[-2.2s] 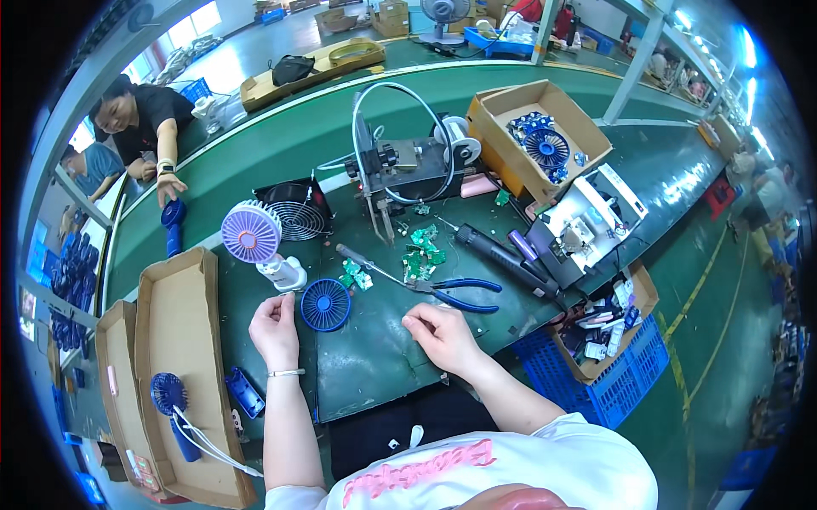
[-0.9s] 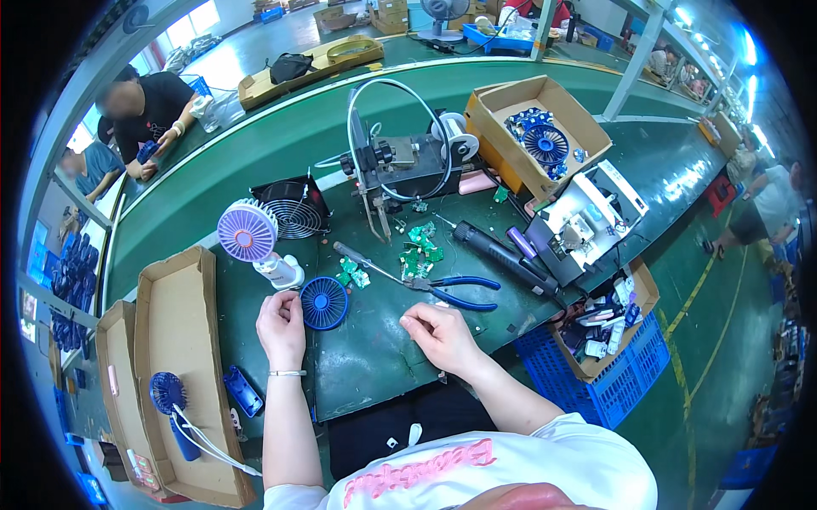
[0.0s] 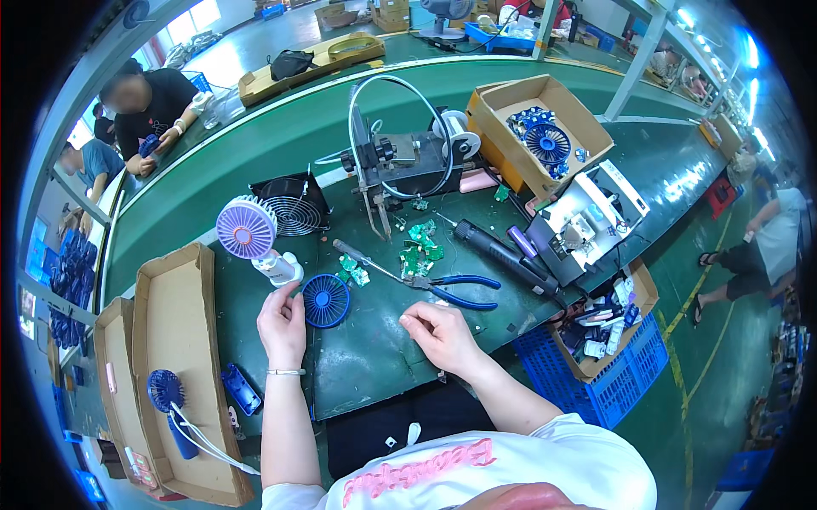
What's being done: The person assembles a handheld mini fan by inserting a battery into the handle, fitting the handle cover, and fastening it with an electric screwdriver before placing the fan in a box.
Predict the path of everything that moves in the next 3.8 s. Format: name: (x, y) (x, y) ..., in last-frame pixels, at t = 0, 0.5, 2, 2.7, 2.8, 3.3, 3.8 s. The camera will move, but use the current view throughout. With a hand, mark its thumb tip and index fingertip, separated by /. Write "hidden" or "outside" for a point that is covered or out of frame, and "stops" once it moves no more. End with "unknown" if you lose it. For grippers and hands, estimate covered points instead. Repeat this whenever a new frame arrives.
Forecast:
right hand: (404, 319)/(409, 323) (405, 320)/(408, 323) (404, 320)/(409, 324) (407, 321)/(410, 323) (406, 321)/(410, 323) (405, 322)/(409, 324) (386, 340)/(391, 341)

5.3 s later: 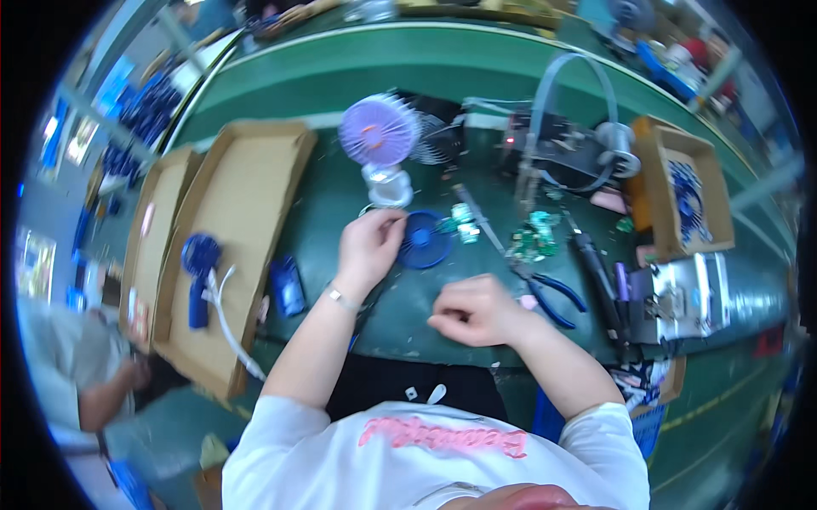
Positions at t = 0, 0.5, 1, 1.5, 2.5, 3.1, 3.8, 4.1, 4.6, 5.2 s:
purple and white desk fan: (380, 144) (380, 144) (380, 144) (380, 144) (380, 144) (380, 144) (380, 144) (375, 145) (368, 157) (363, 162)
left hand: (398, 224)/(400, 217) (381, 229)/(381, 220) (375, 224)/(373, 222) (368, 222)/(366, 223) (386, 226)/(375, 208) (393, 226)/(383, 215) (389, 204)/(358, 184) (392, 186)/(375, 164) (380, 191)/(362, 166) (378, 191)/(357, 165)
right hand: (434, 321)/(447, 318) (427, 313)/(437, 310) (426, 310)/(437, 307) (422, 316)/(431, 314) (428, 320)/(434, 318) (431, 317)/(440, 315) (435, 312)/(439, 311) (426, 311)/(433, 308) (419, 316)/(428, 313) (420, 316)/(430, 314)

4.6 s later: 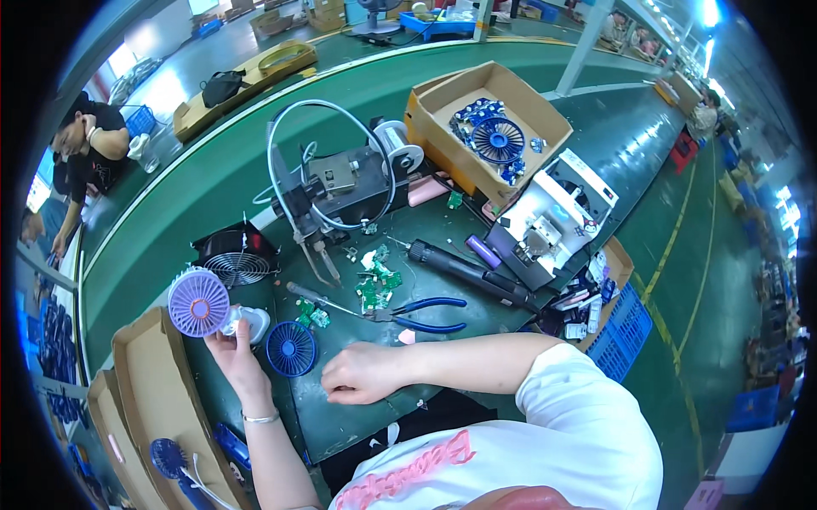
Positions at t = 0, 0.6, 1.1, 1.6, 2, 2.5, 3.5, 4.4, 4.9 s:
purple and white desk fan: (209, 307) (210, 312) (211, 312) (212, 310) (220, 303) (226, 294) (210, 313) stops
left hand: (242, 320)/(218, 308) (241, 322)/(214, 310) (238, 324)/(228, 311) (226, 325)/(227, 310) (240, 315)/(236, 303) (261, 315)/(242, 303) outside outside (192, 494)/(177, 487)
right hand: (336, 400)/(342, 392) (336, 399)/(344, 391) (338, 399)/(346, 390) (339, 398)/(347, 389) (344, 394)/(349, 389) (347, 391)/(349, 386) (340, 386)/(343, 381) (339, 393)/(345, 387) (343, 380)/(346, 377)

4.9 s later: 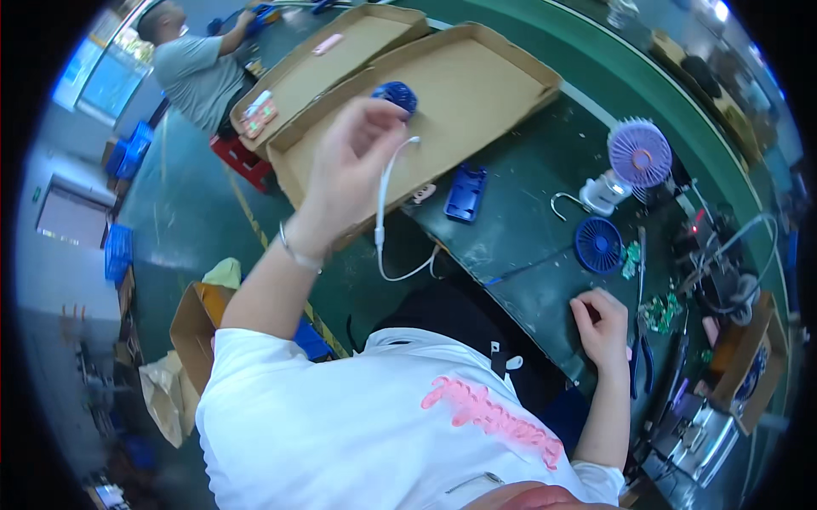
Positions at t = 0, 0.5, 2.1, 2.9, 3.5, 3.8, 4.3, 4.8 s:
blue handheld mini fan: (392, 101) (404, 114) (390, 123) stops
left hand: (401, 143)/(396, 120) (349, 143)/(353, 118) (567, 216)/(569, 177) (575, 168)/(573, 155) (576, 171)/(576, 164) (573, 170)/(574, 166) (571, 167)/(572, 162) (571, 163)/(572, 160)

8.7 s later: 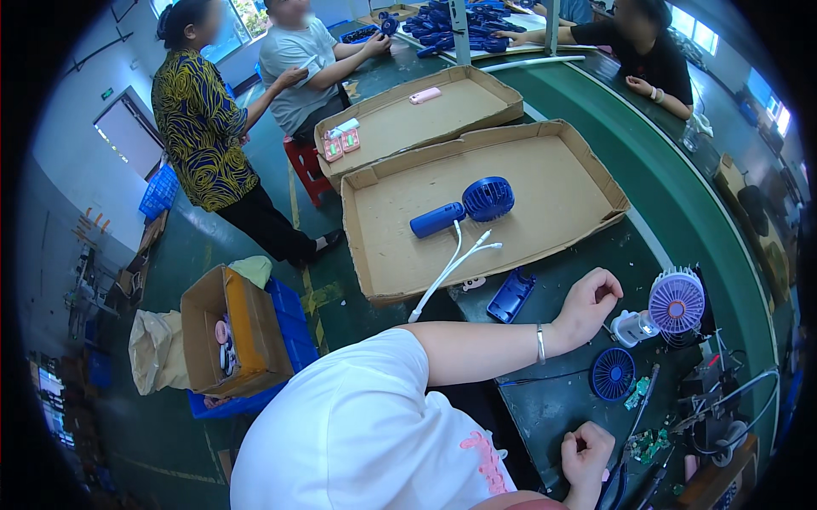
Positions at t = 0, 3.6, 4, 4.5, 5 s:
right hand: (570, 436)/(579, 445) (569, 426)/(575, 438) (566, 430)/(572, 441) (555, 426)/(561, 435) (556, 424)/(562, 436)

